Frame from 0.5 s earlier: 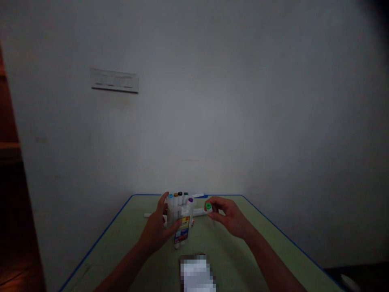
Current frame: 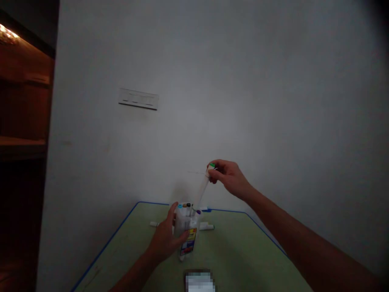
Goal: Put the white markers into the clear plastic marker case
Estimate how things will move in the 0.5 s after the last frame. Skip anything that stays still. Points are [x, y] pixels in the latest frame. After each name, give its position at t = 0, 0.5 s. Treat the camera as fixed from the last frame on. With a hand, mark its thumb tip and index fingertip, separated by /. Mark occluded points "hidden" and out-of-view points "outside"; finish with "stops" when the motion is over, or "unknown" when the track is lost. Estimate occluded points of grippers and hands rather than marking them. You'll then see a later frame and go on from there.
white marker with green cap: [204, 187] [181, 220]
right hand: [206, 173]/[208, 173] [185, 211]/[182, 210]

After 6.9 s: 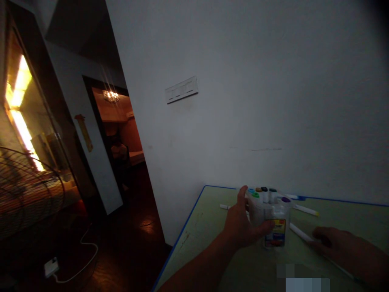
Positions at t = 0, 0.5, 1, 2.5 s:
left hand: [276, 229]/[245, 187] [270, 220]/[246, 186] [271, 219]/[246, 185] [266, 223]/[237, 182]
right hand: [308, 239]/[314, 250] [315, 239]/[318, 243] [312, 226]/[305, 221] [290, 250]/[276, 205]

